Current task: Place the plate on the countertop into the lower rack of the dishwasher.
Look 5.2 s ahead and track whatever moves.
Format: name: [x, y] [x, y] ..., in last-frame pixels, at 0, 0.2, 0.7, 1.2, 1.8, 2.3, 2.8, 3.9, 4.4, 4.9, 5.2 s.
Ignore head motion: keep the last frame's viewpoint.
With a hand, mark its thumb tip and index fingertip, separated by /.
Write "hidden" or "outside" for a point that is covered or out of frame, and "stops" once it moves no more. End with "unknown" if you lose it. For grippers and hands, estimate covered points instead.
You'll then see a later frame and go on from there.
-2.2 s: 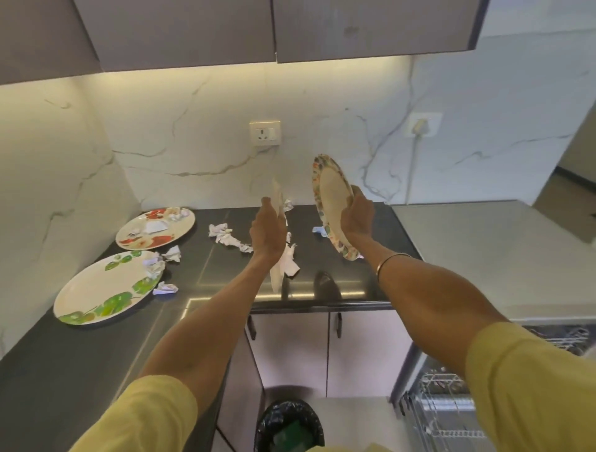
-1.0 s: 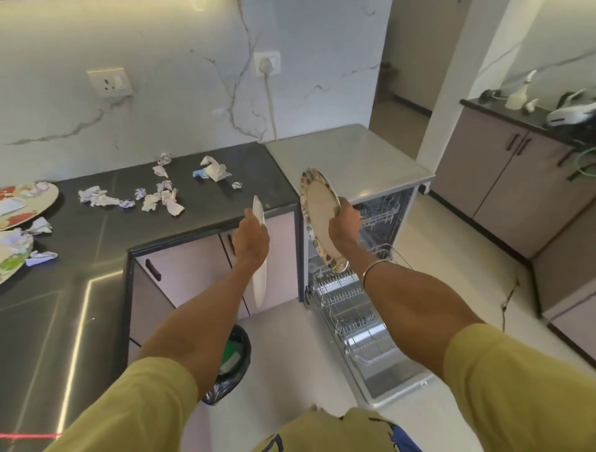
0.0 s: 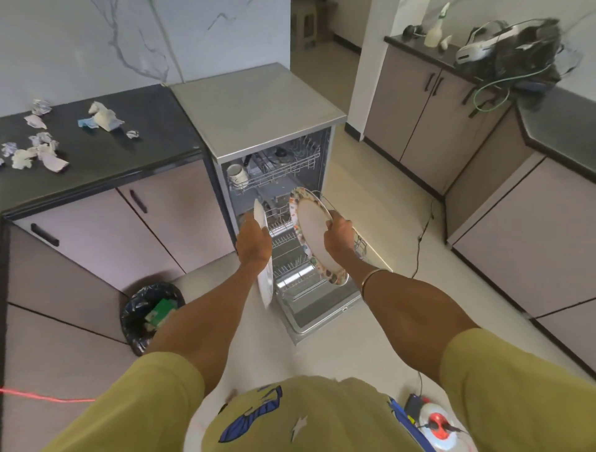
white plate with patterned rim: [264, 253] [285, 254] [316, 248] [326, 220] [329, 211] [341, 207] [336, 221] [330, 230] [331, 226] [339, 216] [337, 216]
plate with multicolored floral rim: [318, 236] [346, 235] [370, 225] [373, 201] [372, 189] [377, 191] [363, 201] [347, 224] [349, 218] [357, 205] [355, 207]
left hand: [264, 226]/[252, 218] [290, 226]/[276, 219] [326, 216]/[314, 212] [336, 191]/[324, 188] [339, 185]/[331, 185] [354, 185]/[345, 184] [349, 205]/[341, 200] [344, 223]/[341, 225] [351, 225]/[343, 225] [352, 216]/[344, 218] [346, 206]/[340, 210]
right hand: [336, 226]/[330, 212] [365, 221]/[359, 210] [392, 212]/[384, 205] [390, 186]/[381, 181] [384, 170]/[378, 169] [387, 170]/[383, 170] [374, 184]/[371, 184] [356, 215]/[357, 213] [360, 207]/[360, 200] [364, 187]/[359, 184] [362, 193]/[358, 194]

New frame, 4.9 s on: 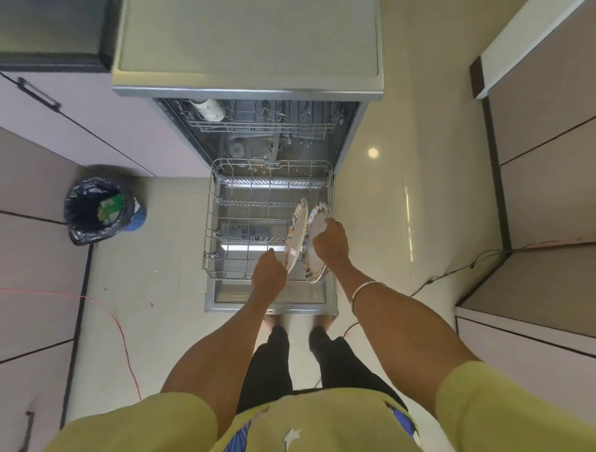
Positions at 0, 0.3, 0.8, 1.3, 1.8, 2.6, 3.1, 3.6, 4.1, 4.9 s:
left hand: [281, 265]/[275, 257] [258, 261]/[254, 257] [191, 281]/[184, 278] [49, 352]/[51, 344] outside outside outside outside outside outside
right hand: [323, 237]/[327, 222] [301, 252]/[302, 245] [245, 267]/[251, 258] [122, 316]/[128, 301] [55, 294]/[66, 278] outside outside outside outside outside

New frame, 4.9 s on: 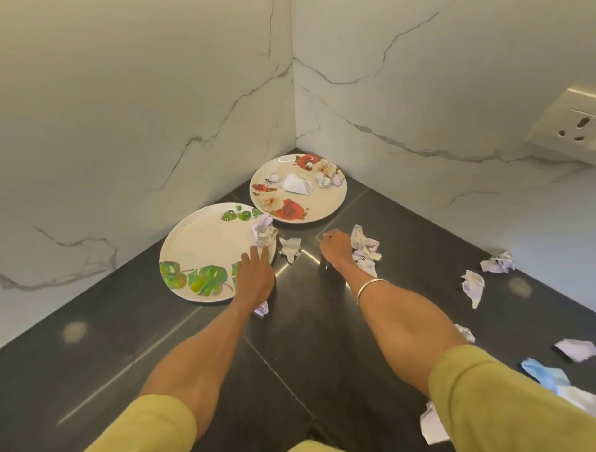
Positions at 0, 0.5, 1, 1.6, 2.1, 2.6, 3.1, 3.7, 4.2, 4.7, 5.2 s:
plate with green leaf print: [217, 252] [218, 253] [215, 251] [236, 233] [274, 225] [271, 260] [291, 334] outside outside hidden hidden
plate with red rose print: [298, 188] [298, 187] [316, 201] [340, 195] [359, 207] [356, 245] [380, 324] outside outside hidden hidden
left hand: [264, 268]/[262, 251] [277, 256]/[266, 232] [263, 254]/[257, 230] [277, 206]/[272, 207] [283, 188]/[290, 205] [267, 235]/[278, 255] [283, 305]/[300, 328] outside outside unknown
right hand: [329, 239]/[326, 242] [311, 215]/[321, 220] [340, 225]/[347, 230] [363, 189]/[371, 185] [364, 195]/[379, 181] [359, 256]/[378, 224] [409, 362]/[422, 317] outside outside unknown

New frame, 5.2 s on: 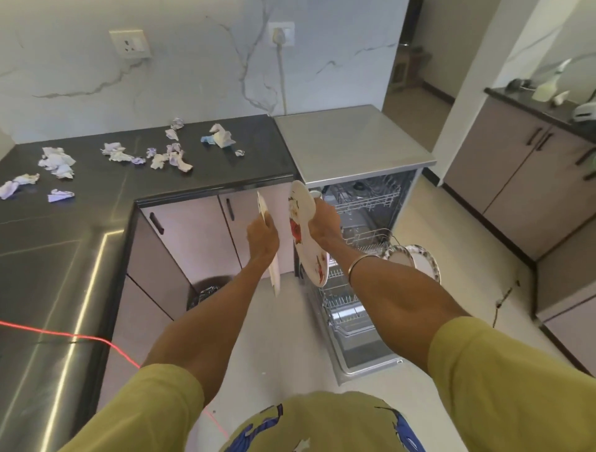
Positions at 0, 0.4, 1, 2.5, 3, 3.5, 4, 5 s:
plate with green leaf print: [268, 242] [337, 264] [398, 273] [397, 249] [387, 257] [381, 267] [383, 265] [384, 275]
plate with red rose print: [308, 234] [376, 256] [442, 271] [428, 245] [409, 256] [394, 265] [393, 263] [393, 271]
left hand: [267, 212]/[273, 225] [334, 229]/[340, 245] [396, 240]/[398, 255] [399, 243]/[396, 251] [392, 259]/[391, 266] [387, 273]/[386, 280] [395, 273]/[386, 277] [400, 302]/[385, 296]
right hand: [302, 214]/[308, 208] [382, 241]/[382, 227] [449, 254]/[448, 243] [430, 238]/[427, 235] [407, 252]/[410, 248] [394, 266]/[399, 259] [392, 268]/[399, 260] [420, 288]/[418, 280]

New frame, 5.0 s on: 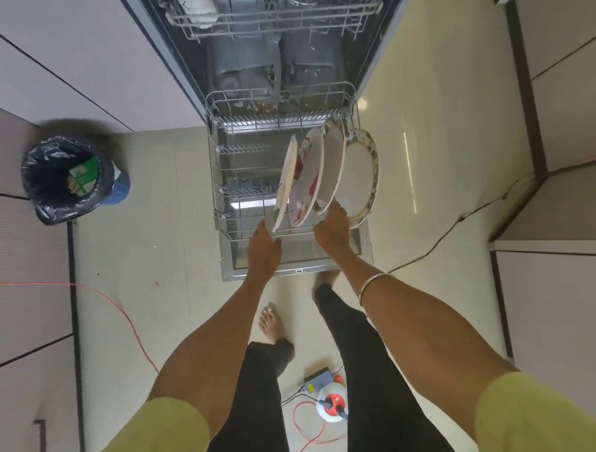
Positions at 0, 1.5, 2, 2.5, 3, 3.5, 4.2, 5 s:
lower wire dishwasher rack: [284, 165] [286, 171] [284, 156] [283, 141] [281, 124] [279, 112] [276, 89] [275, 97]
left hand: [281, 238]/[266, 221] [282, 212]/[267, 203] [280, 191]/[263, 181] [279, 170]/[260, 159] [276, 149]/[258, 137] [273, 130]/[255, 117] [269, 93]/[253, 78] [271, 94]/[253, 76]
right hand: [322, 221]/[330, 205] [315, 205]/[315, 194] [311, 187]/[313, 177] [304, 168]/[310, 152] [307, 153]/[306, 130] [306, 138]/[301, 111] [302, 98]/[300, 73] [300, 108]/[297, 74]

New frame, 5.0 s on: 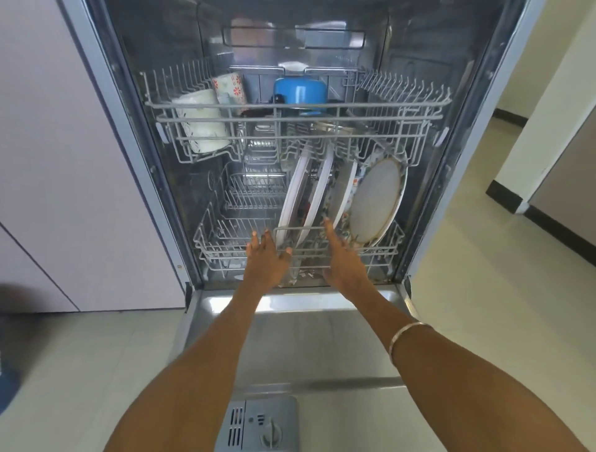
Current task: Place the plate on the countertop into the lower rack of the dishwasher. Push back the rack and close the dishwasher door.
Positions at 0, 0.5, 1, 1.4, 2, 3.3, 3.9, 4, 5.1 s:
stainless steel dishwasher door: [303, 387] [303, 387] [303, 387] [303, 387] [303, 387] outside outside outside hidden
left hand: [289, 248]/[266, 228] [280, 293]/[268, 271] [281, 365]/[267, 333] [285, 446]/[271, 410] outside outside outside outside unknown
right hand: [333, 269]/[329, 216] [334, 303]/[342, 272] [330, 365]/[344, 326] [337, 451]/[352, 406] outside outside outside outside outside

